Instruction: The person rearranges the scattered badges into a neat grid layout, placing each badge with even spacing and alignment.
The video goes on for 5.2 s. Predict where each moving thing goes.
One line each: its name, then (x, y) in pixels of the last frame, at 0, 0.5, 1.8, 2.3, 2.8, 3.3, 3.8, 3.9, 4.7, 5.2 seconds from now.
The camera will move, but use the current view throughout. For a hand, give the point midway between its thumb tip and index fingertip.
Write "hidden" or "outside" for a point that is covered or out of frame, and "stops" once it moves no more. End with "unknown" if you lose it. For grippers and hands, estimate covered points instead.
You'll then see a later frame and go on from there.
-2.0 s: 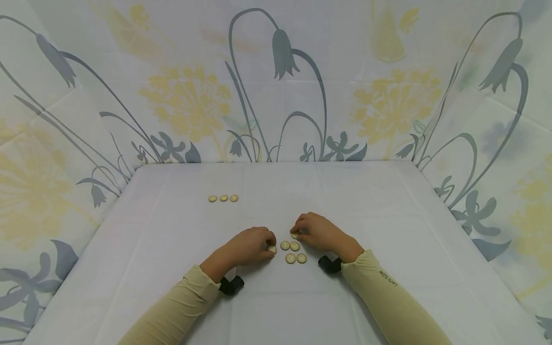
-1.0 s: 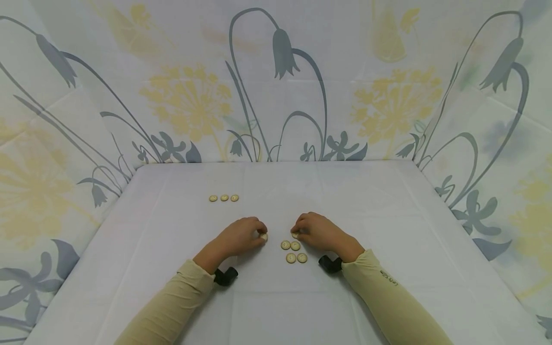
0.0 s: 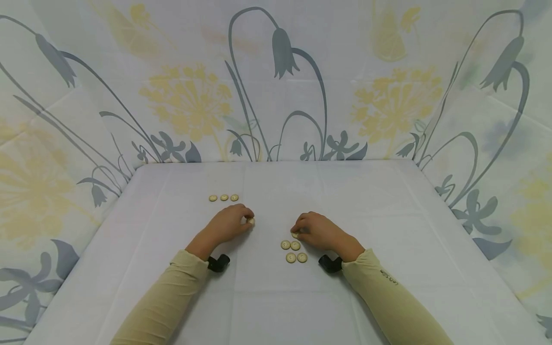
round gold badge: (251, 221) (247, 216) (236, 207) stops
left hand: (256, 222) (251, 215) (241, 207) (238, 206) (238, 205) (238, 204) (238, 205) (238, 205) (239, 204) (250, 210)

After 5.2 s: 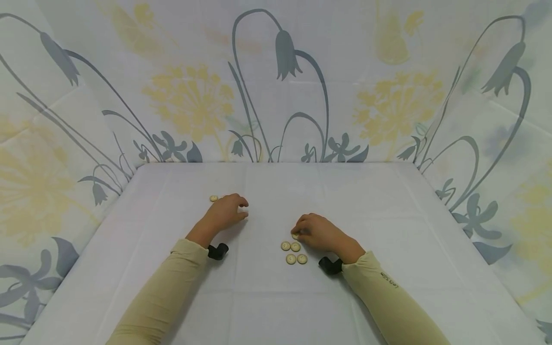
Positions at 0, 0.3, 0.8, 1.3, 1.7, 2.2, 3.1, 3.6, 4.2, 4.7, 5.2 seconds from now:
round gold badge: (285, 246) (285, 246) (285, 246) (285, 246) (285, 246) (285, 246) (286, 245) (286, 243) (277, 234) (263, 222) (253, 214)
left hand: (250, 211) (258, 218) (268, 229) (274, 236) (280, 240) (285, 243) (290, 246) (289, 244) (281, 235) (267, 223) (257, 215)

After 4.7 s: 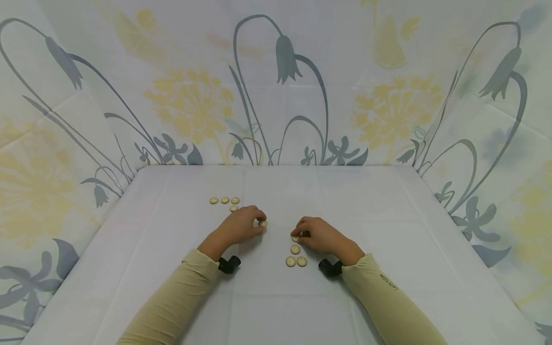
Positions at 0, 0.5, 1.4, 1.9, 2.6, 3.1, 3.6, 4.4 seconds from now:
round gold badge: (263, 224) (253, 216) (238, 208) (230, 207) (225, 207) stops
left hand: (267, 225) (257, 217) (243, 208) (236, 207) (229, 206) stops

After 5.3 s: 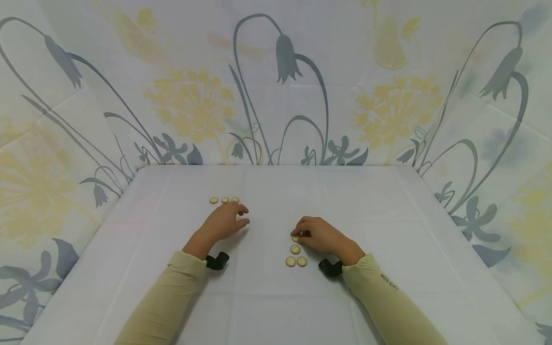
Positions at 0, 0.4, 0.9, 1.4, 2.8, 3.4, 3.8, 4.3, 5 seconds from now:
round gold badge: (291, 262) (291, 262) (291, 262) (291, 262) (291, 263) (288, 260) (281, 252) (267, 239) (247, 225)
left hand: (251, 218) (265, 232) (276, 241) (287, 253) (295, 264) (293, 261) (287, 252) (272, 239) (252, 225)

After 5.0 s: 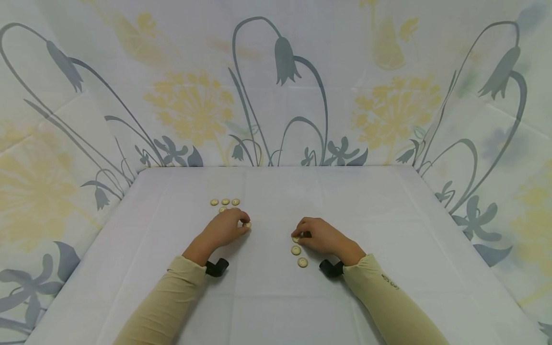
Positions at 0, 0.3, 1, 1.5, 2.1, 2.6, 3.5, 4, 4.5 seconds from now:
round gold badge: (248, 226) (241, 223) (225, 214) (215, 211) (213, 210) (212, 209) (212, 210) hidden hidden
left hand: (252, 226) (246, 224) (230, 214) (220, 210) (217, 209) (217, 208) (216, 209) (220, 209) (231, 209)

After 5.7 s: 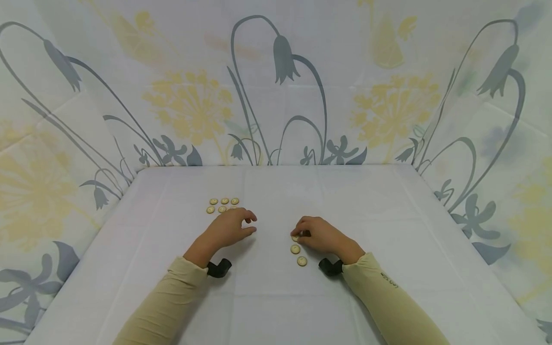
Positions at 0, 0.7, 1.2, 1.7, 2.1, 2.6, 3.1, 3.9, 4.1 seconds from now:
left hand: (258, 226) (275, 239) (284, 244) (292, 249) (296, 250) (297, 249) (299, 249) (295, 250) (293, 250)

